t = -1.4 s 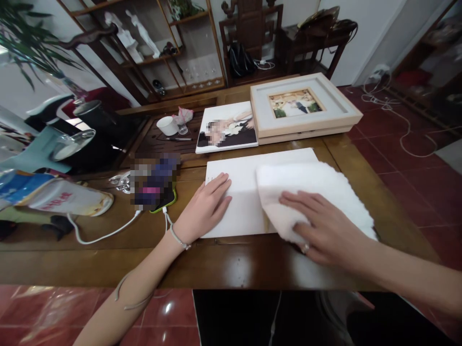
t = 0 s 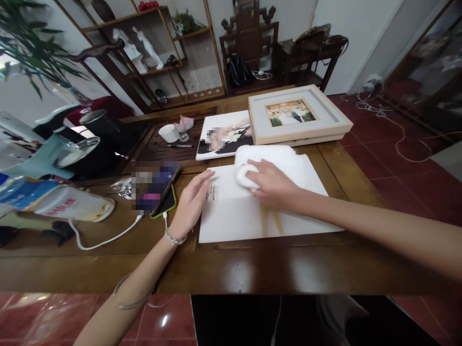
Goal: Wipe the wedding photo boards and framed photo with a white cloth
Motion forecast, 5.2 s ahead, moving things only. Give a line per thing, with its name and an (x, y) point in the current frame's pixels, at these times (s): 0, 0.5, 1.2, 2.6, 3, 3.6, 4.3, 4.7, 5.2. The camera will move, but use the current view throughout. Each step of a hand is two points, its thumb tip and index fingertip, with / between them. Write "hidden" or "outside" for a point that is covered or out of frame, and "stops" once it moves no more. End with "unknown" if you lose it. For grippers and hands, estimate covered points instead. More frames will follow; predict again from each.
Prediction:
white cloth: (267, 167) (297, 203) (327, 181) (305, 185) (375, 167) (313, 151) (294, 208) (300, 204) (300, 204)
black wedding photo board with white back: (266, 202) (260, 196) (272, 200) (205, 195) (274, 153) (231, 246) (215, 230) stops
left hand: (211, 181)/(216, 174) (194, 172)/(200, 166) (209, 184)/(207, 175) unknown
right hand: (252, 187)/(245, 182) (309, 230)/(303, 233) (312, 194)/(305, 195) (328, 224)/(321, 232) (316, 198)/(320, 158) (326, 184)/(330, 190) (262, 191)/(259, 191) (237, 152)/(228, 140) (239, 153)/(227, 144)

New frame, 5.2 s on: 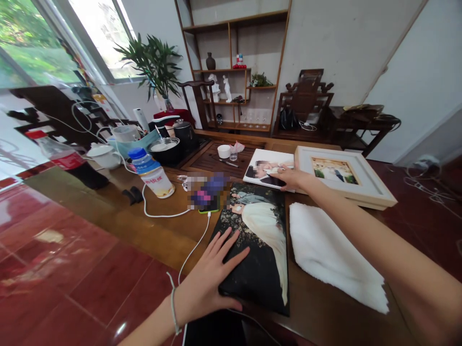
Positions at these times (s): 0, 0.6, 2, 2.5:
black wedding photo board with white back: (254, 242) (256, 223) (268, 199) (274, 192)
left hand: (240, 315)/(250, 250) (248, 280)/(254, 233) (267, 209)/(264, 177) (269, 198)/(266, 173)
right hand: (279, 188)/(271, 177) (274, 178)/(272, 171) (286, 197)/(272, 187) (298, 193)/(292, 176)

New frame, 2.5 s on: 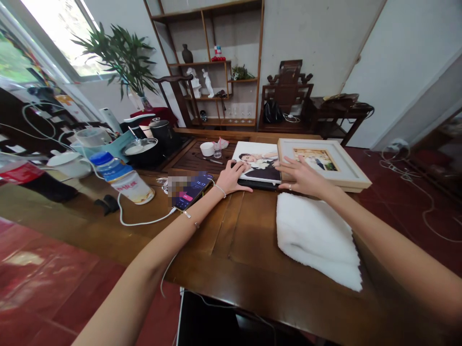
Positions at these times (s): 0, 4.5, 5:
right hand: (280, 184)/(274, 168) (325, 261)/(317, 239) (323, 259)/(316, 239)

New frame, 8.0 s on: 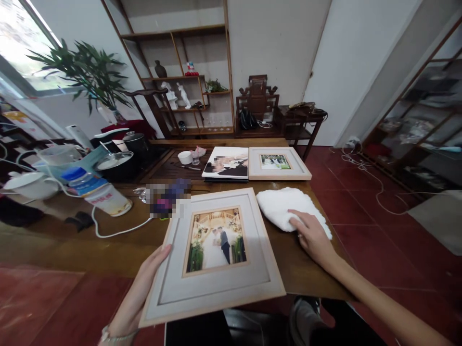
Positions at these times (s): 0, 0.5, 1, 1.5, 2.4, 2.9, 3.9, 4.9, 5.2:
white cloth: (292, 211) (299, 208) (296, 198) (295, 199) (289, 194) (291, 195) (281, 190) (283, 207) (292, 246)
framed photo of couple under golden arch: (216, 241) (215, 251) (229, 238) (237, 229) (238, 229) (239, 228) (243, 232) (240, 233) (237, 231)
left hand: (178, 245)/(180, 242) (179, 242)/(186, 245) (196, 233)/(201, 237) (208, 233)/(200, 226) (206, 233)/(200, 230) (208, 234)/(197, 235) (219, 214)/(225, 204) (219, 221)/(223, 208) (223, 221)/(225, 208)
right hand: (303, 230)/(286, 224) (293, 223)/(282, 217) (288, 211)/(278, 201) (288, 210)/(279, 199) (271, 206)/(273, 197) (272, 205)/(274, 197) (284, 212)/(278, 204) (282, 235)/(261, 222) (293, 287)/(261, 266)

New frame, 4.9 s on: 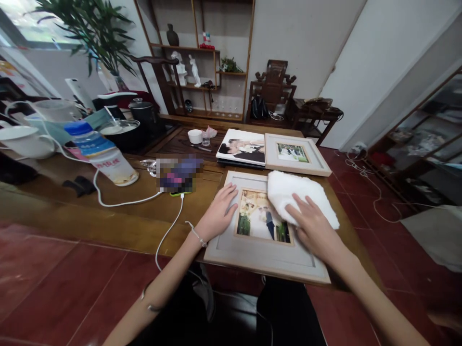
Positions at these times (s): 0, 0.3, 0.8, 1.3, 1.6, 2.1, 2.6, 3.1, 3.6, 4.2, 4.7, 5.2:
white cloth: (300, 198) (309, 237) (296, 193) (303, 209) (296, 191) (297, 216) (296, 218) (301, 192) (302, 234) (297, 202) (301, 195) (294, 211)
framed photo of couple under golden arch: (265, 217) (261, 215) (265, 214) (264, 214) (264, 214) (261, 216) (261, 215) (268, 209) (267, 206) (266, 207) (267, 208) (262, 208)
right hand: (305, 225)/(283, 209) (320, 277)/(286, 253) (298, 218)/(279, 207) (304, 235)/(284, 220) (297, 214)/(279, 202) (296, 241)/(276, 226) (296, 246)/(273, 232) (294, 208)/(281, 195) (309, 269)/(278, 252) (297, 224)/(279, 214) (300, 215)/(286, 206) (297, 234)/(278, 227)

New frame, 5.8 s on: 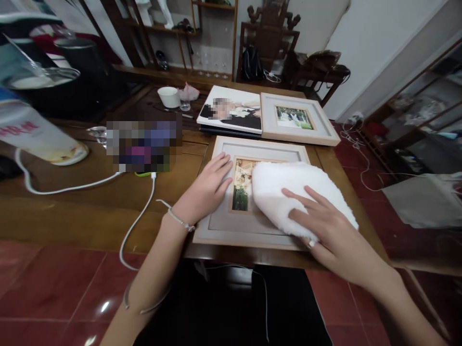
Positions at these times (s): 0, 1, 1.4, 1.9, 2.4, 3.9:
white cloth: (300, 197) (307, 160) (295, 196) (302, 167) (307, 157) (305, 188)
right hand: (308, 229)/(282, 220) (310, 189)/(287, 172) (315, 227)/(278, 215) (303, 198)/(281, 183) (311, 188)/(288, 171) (305, 213)/(278, 193)

